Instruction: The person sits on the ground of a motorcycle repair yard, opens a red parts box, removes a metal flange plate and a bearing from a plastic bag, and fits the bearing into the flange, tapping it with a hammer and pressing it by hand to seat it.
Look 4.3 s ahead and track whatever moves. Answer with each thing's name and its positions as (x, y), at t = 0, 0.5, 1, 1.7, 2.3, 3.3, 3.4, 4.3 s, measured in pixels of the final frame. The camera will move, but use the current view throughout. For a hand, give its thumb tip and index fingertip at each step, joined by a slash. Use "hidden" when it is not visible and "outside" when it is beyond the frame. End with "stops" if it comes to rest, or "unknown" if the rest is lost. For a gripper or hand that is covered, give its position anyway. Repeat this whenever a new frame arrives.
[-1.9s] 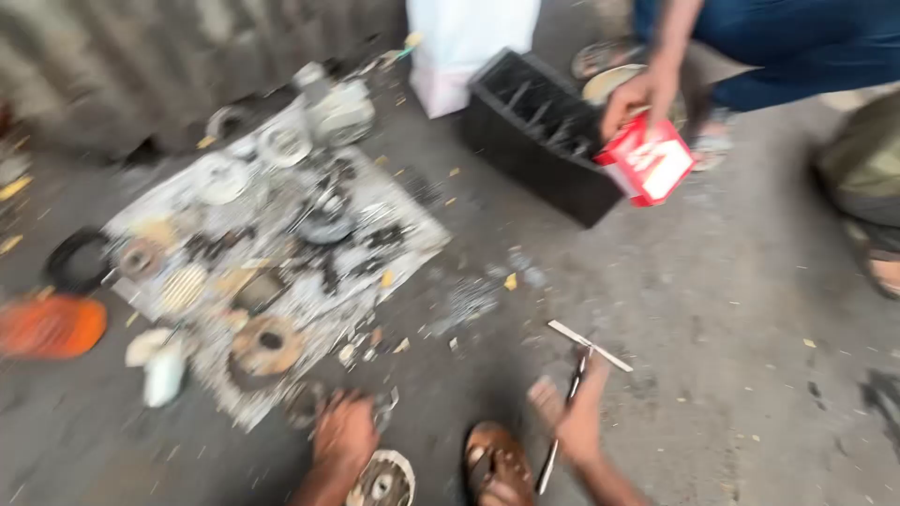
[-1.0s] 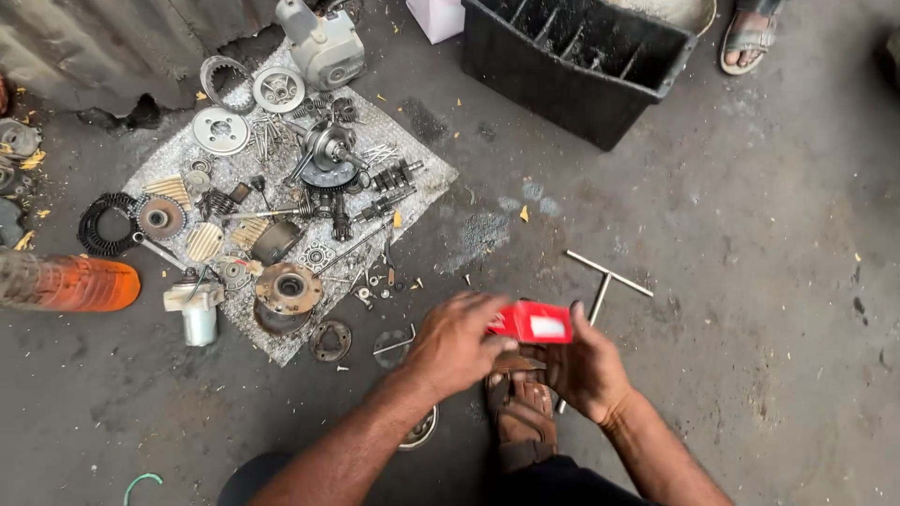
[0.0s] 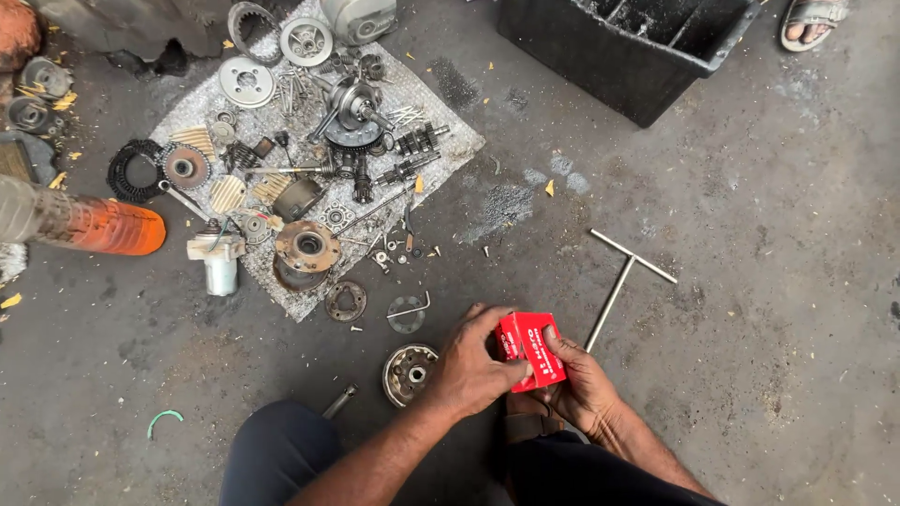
red parts box: (532, 350) (523, 361) (522, 359) (520, 358) (519, 366) (512, 375) (511, 376) (517, 361)
left hand: (526, 370)/(515, 309) (499, 368)/(480, 323) (491, 365)/(482, 331) (482, 364)/(476, 357) (481, 385)/(483, 376) (479, 396)/(481, 386) (478, 396)/(483, 385) (462, 341)/(461, 345)
right hand: (551, 328)/(524, 334) (534, 339)/(520, 351) (536, 341)/(524, 346) (524, 349)/(529, 341) (522, 358)/(539, 335) (516, 368)/(532, 337) (514, 369)/(532, 339) (527, 359)/(536, 342)

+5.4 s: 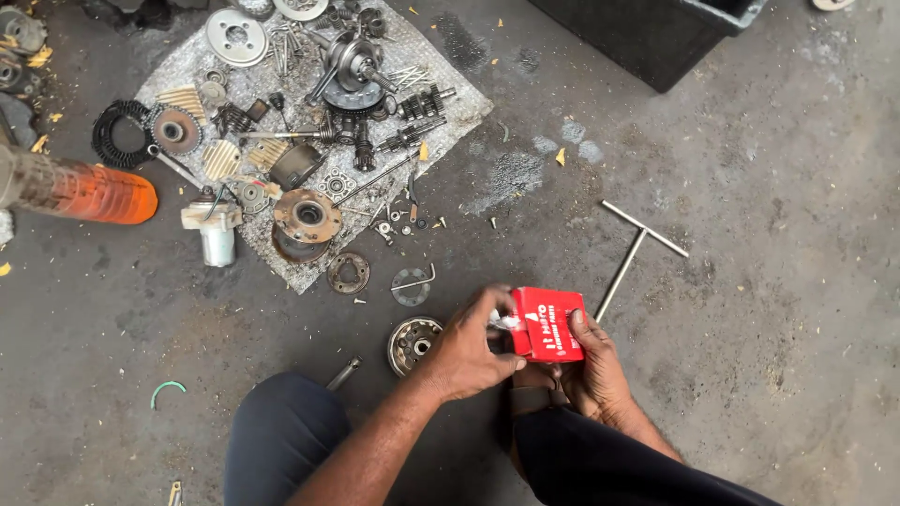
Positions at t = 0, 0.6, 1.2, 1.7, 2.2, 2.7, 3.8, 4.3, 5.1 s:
red parts box: (547, 325) (546, 327) (544, 325) (543, 322) (546, 313) (556, 300) (592, 270) (576, 254) (576, 254)
clear plastic bag: hidden hidden hidden hidden hidden (492, 298) (451, 287) (502, 295) (498, 306)
left hand: (523, 363)/(510, 291) (513, 341)/(519, 290) (501, 320)/(499, 293) (504, 333)/(491, 333) (515, 331)/(505, 328) (471, 301)/(478, 303) (427, 275)/(435, 267) (481, 270)/(505, 271) (483, 284)/(493, 280)
right hand: (579, 310)/(555, 306) (562, 322)/(566, 287) (565, 312)/(566, 286) (578, 290)/(556, 291) (585, 294)/(559, 290) (590, 286)/(580, 271) (633, 259)/(611, 258) (535, 285)/(516, 272) (534, 287)/(524, 299)

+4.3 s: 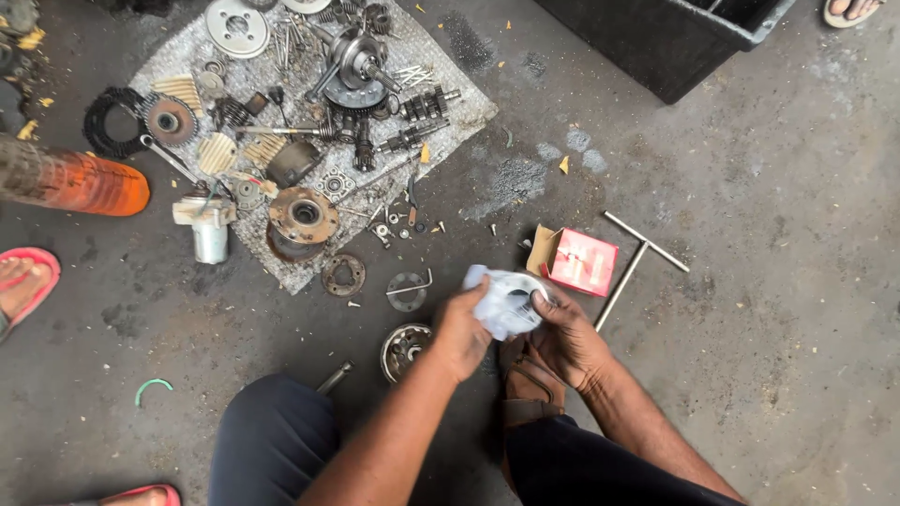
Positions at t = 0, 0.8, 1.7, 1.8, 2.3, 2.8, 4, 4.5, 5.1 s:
clear plastic bag: (502, 302) (498, 313) (491, 305) (491, 304) (496, 283) (493, 271) (488, 261) (481, 270) (478, 268)
silver metal flange plate: hidden hidden (503, 303) (504, 298) (517, 290) (540, 285) (468, 322) (452, 318) (470, 326)
left hand: (482, 276)/(507, 277) (484, 290)/(493, 285) (478, 277)/(496, 283) (482, 276)/(500, 283) (485, 267)/(490, 268) (488, 262)/(470, 245) (448, 295)/(482, 276) (455, 283)/(466, 273) (478, 284)/(503, 306)
right hand: (537, 294)/(517, 279) (535, 295)/(524, 306) (512, 315)/(514, 310) (514, 307)/(516, 311) (531, 296)/(529, 298) (556, 296)/(552, 295) (528, 298)/(515, 283) (519, 296)/(500, 279) (513, 311)/(494, 279)

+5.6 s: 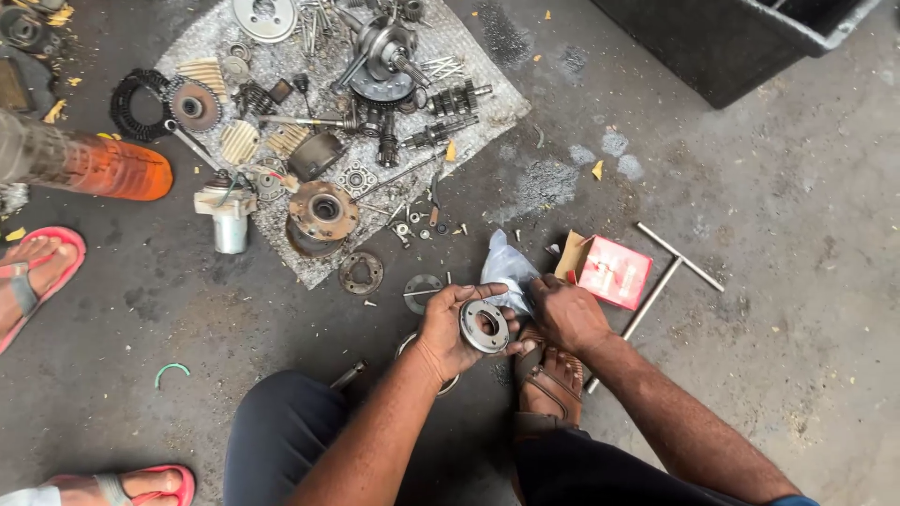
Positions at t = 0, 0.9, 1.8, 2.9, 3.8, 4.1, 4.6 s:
silver metal flange plate: (484, 325) (503, 325) (495, 332) (514, 349) (528, 328) (524, 334) (521, 339)
left hand: (468, 287)/(505, 288) (502, 289)/(525, 287) (502, 290)/(508, 299) (516, 313)/(520, 315) (561, 320)/(554, 317) (558, 325)/(552, 324) (556, 335)/(551, 329)
right hand: (540, 309)/(537, 292) (541, 302)/(538, 292) (551, 314)/(542, 307) (577, 323)/(574, 327) (581, 325)/(573, 319) (584, 333)/(576, 323) (573, 337)/(568, 320)

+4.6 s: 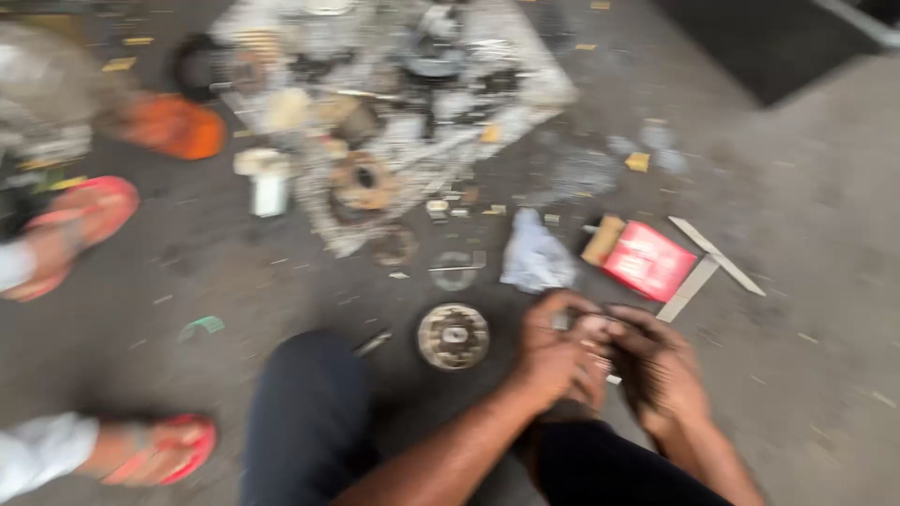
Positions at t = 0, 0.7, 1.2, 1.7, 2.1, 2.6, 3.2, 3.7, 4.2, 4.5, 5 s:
silver metal flange plate: (564, 322) (567, 322) (568, 331) (563, 326) (558, 328) (589, 314) (608, 320) (583, 315) (588, 308) (589, 319) (566, 306)
small metal bearing roller: (611, 326) (610, 330) (627, 331) (632, 333) (615, 337) (640, 316) (659, 319) (640, 335) (652, 323) (639, 322) (618, 320)
left hand: (600, 322)/(595, 315) (607, 327)/(607, 328) (542, 269)/(604, 286) (535, 285)/(599, 280) (531, 292)/(575, 289) (571, 300)/(575, 294) (589, 336)/(593, 320) (590, 331)/(604, 301) (580, 329)/(584, 300) (578, 315)/(598, 272) (578, 337)/(590, 317)
right hand: (616, 328)/(612, 311) (617, 336)/(617, 326) (637, 336)/(629, 320) (643, 334)/(632, 323) (623, 339)/(616, 332) (648, 319)/(643, 310) (665, 323)/(662, 314) (649, 340)/(647, 332) (655, 331)/(652, 321) (638, 314)/(632, 304) (591, 319)/(583, 312)

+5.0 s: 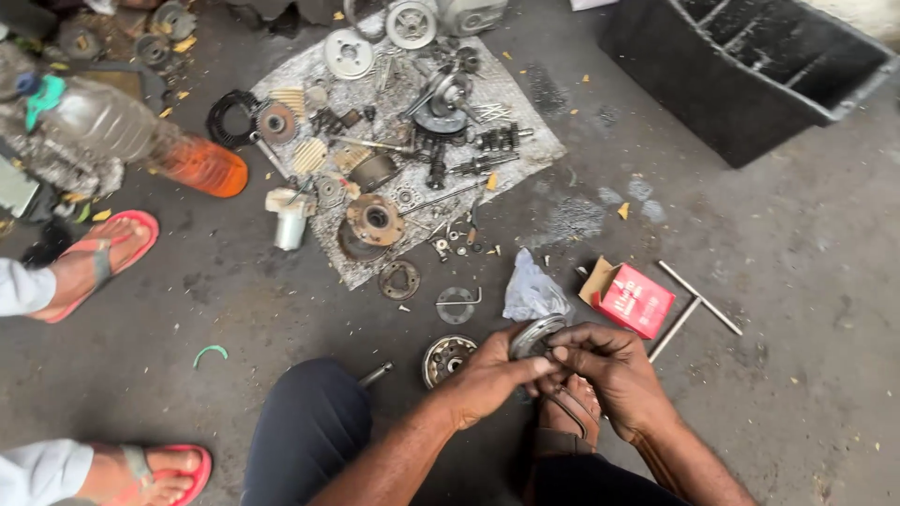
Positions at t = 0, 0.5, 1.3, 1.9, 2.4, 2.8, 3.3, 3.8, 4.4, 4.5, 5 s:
clear plastic bag: (533, 290) (533, 290) (533, 290) (533, 290) (533, 290) (533, 290) (533, 290) (533, 290) (502, 309) (499, 306) (507, 296)
silver metal flange plate: (539, 337) (534, 331) (552, 329) (555, 329) (540, 319) (577, 339) (462, 282) (392, 289) (376, 293) (384, 285) (364, 304)
small metal bearing roller: (586, 350) (567, 349) hidden hidden hidden hidden hidden hidden hidden hidden hidden
left hand: (549, 365)/(560, 347) (544, 355)/(545, 323) (550, 345)/(551, 308) (556, 348)/(558, 310) (553, 344)/(555, 325) (585, 356)/(588, 331) (489, 297)/(481, 267) (414, 301)/(409, 278) (399, 306)/(393, 284) (410, 302)/(405, 274) (393, 323)/(381, 289)
right hand: (562, 350)/(554, 344) (572, 356)/(563, 344) (564, 353)/(566, 333) (569, 348)/(562, 327) (586, 336)/(585, 317) (616, 339)/(618, 317) (611, 257)/(608, 244) (537, 318)/(539, 314) (531, 337)/(532, 331) (530, 338)/(531, 332) (535, 321)/(532, 312)

